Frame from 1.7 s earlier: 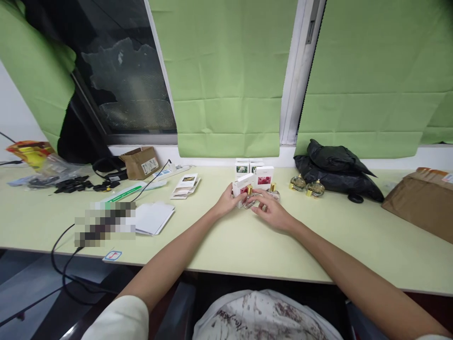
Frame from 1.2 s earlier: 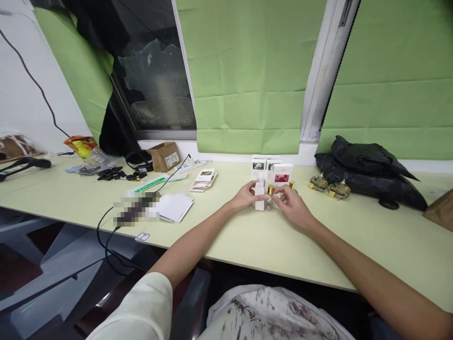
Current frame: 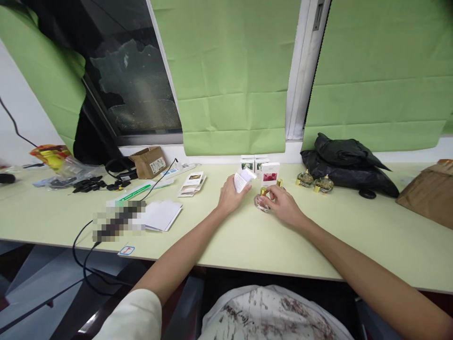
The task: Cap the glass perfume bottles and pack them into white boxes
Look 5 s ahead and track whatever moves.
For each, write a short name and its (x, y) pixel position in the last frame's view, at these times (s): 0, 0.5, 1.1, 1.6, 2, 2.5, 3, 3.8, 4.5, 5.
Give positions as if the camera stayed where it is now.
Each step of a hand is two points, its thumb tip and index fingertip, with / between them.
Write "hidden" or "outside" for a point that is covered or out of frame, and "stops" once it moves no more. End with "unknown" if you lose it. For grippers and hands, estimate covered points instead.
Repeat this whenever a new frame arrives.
white box with red flower picture: (243, 180) (245, 181) (244, 190) (245, 188) (246, 184) (248, 188) (245, 188) (254, 194) (253, 190) (258, 192)
round pinkish glass perfume bottle with gold cap: (262, 200) (261, 201) (262, 199) (262, 200) (262, 200) (263, 201) (263, 195) (266, 187) (267, 185) (276, 182)
left hand: (249, 186)/(239, 176) (252, 191)/(239, 175) (239, 179)/(243, 178) (249, 187)/(241, 180) (248, 187)/(238, 178) (242, 193)/(247, 184) (235, 193)/(242, 183) (251, 201)/(253, 185) (255, 196)/(253, 187) (257, 194)/(255, 189)
right hand: (263, 197)/(266, 197) (263, 198)/(265, 198) (262, 199)/(267, 201) (263, 199)/(266, 198) (262, 198)/(265, 199) (262, 200)/(267, 200) (265, 197)/(266, 194) (272, 189)/(269, 180) (271, 189)/(270, 182) (277, 181)/(279, 183)

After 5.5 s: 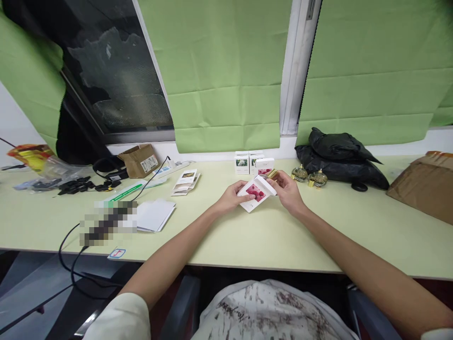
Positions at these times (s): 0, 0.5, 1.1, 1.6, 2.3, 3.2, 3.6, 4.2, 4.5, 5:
round pinkish glass perfume bottle with gold cap: (268, 178) (263, 181) (259, 182) (256, 183) hidden hidden hidden hidden hidden hidden
right hand: (268, 179)/(267, 178) (265, 185)/(265, 174) (268, 185)/(265, 167) (265, 187)/(257, 175) (261, 187)/(256, 189) (265, 185)/(260, 186) (263, 188)/(264, 179) stops

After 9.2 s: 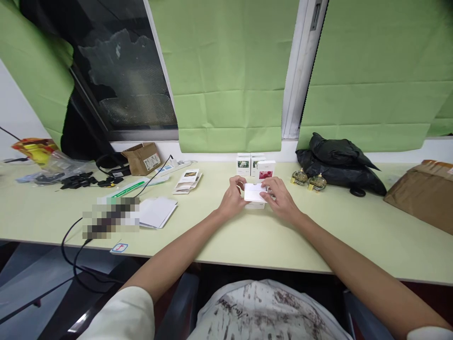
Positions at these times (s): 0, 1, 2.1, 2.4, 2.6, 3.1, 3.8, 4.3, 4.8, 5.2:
left hand: (255, 197)/(243, 184) (252, 197)/(248, 187) (256, 196)/(248, 187) (256, 197)/(249, 186) (256, 195)/(248, 186) (247, 184)/(250, 183) (254, 191)/(253, 183) (259, 202)/(260, 186) (262, 203)/(253, 188) (255, 191)/(249, 188)
right hand: (263, 194)/(261, 188) (264, 191)/(260, 187) (271, 184)/(267, 186) (272, 184)/(264, 187) (272, 184)/(263, 186) (269, 185)/(265, 187) (270, 186)/(260, 180) (266, 188)/(258, 183) (261, 194)/(254, 185) (265, 191)/(254, 186)

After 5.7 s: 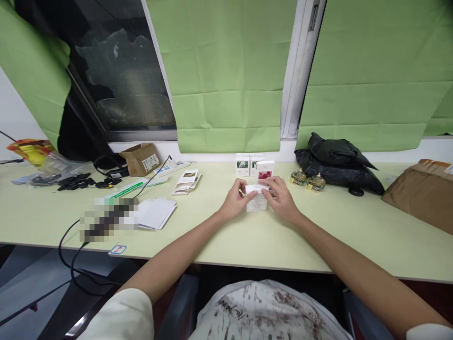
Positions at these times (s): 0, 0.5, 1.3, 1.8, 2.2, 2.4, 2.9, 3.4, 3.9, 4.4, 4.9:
right hand: (265, 190)/(258, 183) (265, 190)/(257, 186) (265, 188)/(258, 185) (266, 187)/(258, 186) (266, 187)/(259, 187) (266, 187)/(259, 186) (266, 187)/(258, 186) (266, 188)/(259, 187) (264, 190)/(259, 188) (262, 193)/(258, 189) (258, 200)/(258, 178)

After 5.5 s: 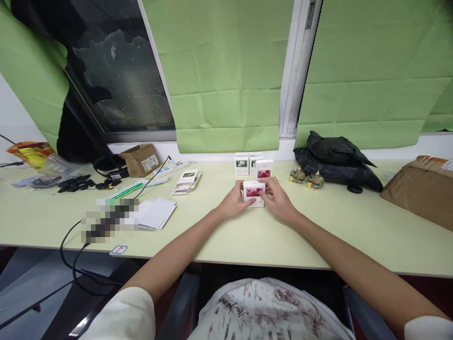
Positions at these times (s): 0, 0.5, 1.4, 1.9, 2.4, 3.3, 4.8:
white box with red flower picture: (254, 195) (234, 180) (237, 174) stops
white box with red flower picture: (264, 172) (264, 172) (264, 172) (264, 172) (264, 172) (260, 181) (248, 186)
left hand: (255, 199)/(248, 186) (234, 185)/(229, 179) (230, 184)/(229, 182) (243, 188)/(243, 185) (250, 195)/(251, 189) (251, 193)/(249, 181) (248, 187)/(242, 180)
right hand: (262, 192)/(258, 182) (265, 189)/(263, 179) (278, 186)/(281, 178) (267, 190)/(275, 180) (266, 190)/(274, 172) (264, 191)/(267, 177) (268, 184)/(272, 182)

